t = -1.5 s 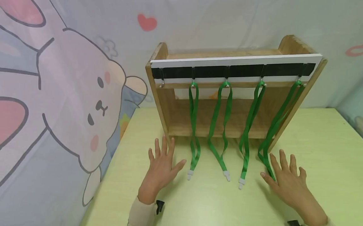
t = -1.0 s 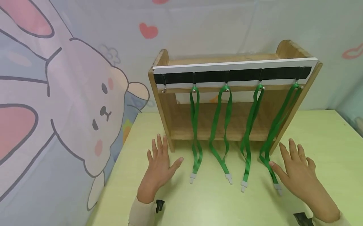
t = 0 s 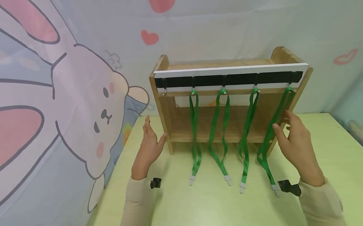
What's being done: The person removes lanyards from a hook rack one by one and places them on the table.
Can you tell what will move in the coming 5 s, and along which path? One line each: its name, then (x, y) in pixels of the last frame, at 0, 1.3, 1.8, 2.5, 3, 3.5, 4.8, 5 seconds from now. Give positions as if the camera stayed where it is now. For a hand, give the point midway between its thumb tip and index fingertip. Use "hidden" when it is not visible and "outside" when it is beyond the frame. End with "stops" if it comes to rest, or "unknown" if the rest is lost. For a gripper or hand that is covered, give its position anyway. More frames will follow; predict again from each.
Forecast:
green lanyard with white clip: (269, 137) (267, 136) (268, 137) (273, 151) (272, 163) (267, 169) (263, 177) (263, 177)
left hand: (158, 124) (163, 116) stops
right hand: (271, 117) (272, 102) (278, 103) (284, 124) (277, 138) (269, 149) (255, 160) (254, 160)

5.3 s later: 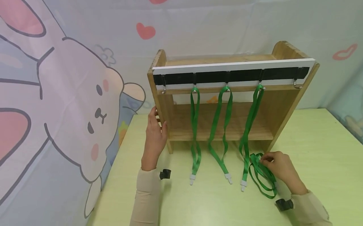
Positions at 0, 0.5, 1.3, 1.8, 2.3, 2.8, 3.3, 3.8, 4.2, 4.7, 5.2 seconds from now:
green lanyard with white clip: (246, 134) (246, 134) (246, 134) (246, 134) (246, 135) (250, 139) (248, 145) (247, 152) (248, 157) (244, 163) (239, 168)
right hand: (254, 158) (258, 149) (259, 115) (251, 106) (249, 103) (257, 102) (254, 116) (249, 128) (250, 137) (248, 149) (240, 154)

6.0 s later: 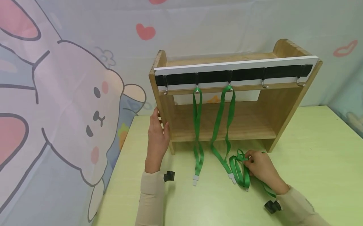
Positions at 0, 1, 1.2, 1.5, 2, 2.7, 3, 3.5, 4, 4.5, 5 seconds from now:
green lanyard with white clip: (240, 170) (247, 175) stops
green lanyard with white clip: (222, 134) (222, 134) (222, 134) (222, 134) (222, 134) (220, 136) (220, 137) (220, 139) (220, 147) (218, 150) (218, 156)
right hand: (239, 158) (239, 147) (237, 140) (237, 126) (228, 112) (218, 111) (218, 110) (224, 112) (220, 121) (217, 130) (218, 145)

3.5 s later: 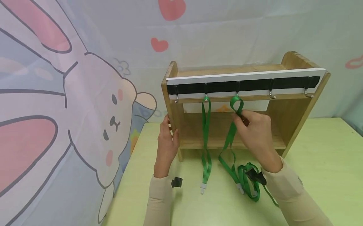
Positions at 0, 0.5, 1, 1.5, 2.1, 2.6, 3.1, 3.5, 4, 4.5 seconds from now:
green lanyard with white clip: (228, 146) (227, 154) (226, 157) (226, 163) (224, 168) (225, 171) (226, 174) stops
right hand: (232, 120) (227, 128) (225, 138) (226, 152) (224, 161) (223, 160) (224, 162) (223, 167) (226, 166) (230, 163)

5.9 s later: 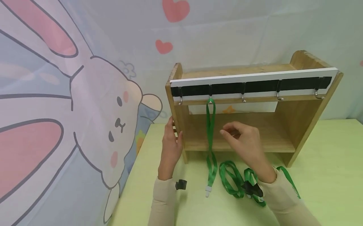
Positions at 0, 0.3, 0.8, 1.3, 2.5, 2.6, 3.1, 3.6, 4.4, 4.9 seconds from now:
green lanyard with white clip: (210, 147) (210, 147) (210, 147) (210, 148) (212, 155) (211, 157) (209, 163) (207, 167) (207, 171) (206, 174)
right hand: (219, 130) (212, 126) (203, 125) (204, 124) (207, 125) (206, 127) (202, 137) (202, 148) (205, 159) (206, 164)

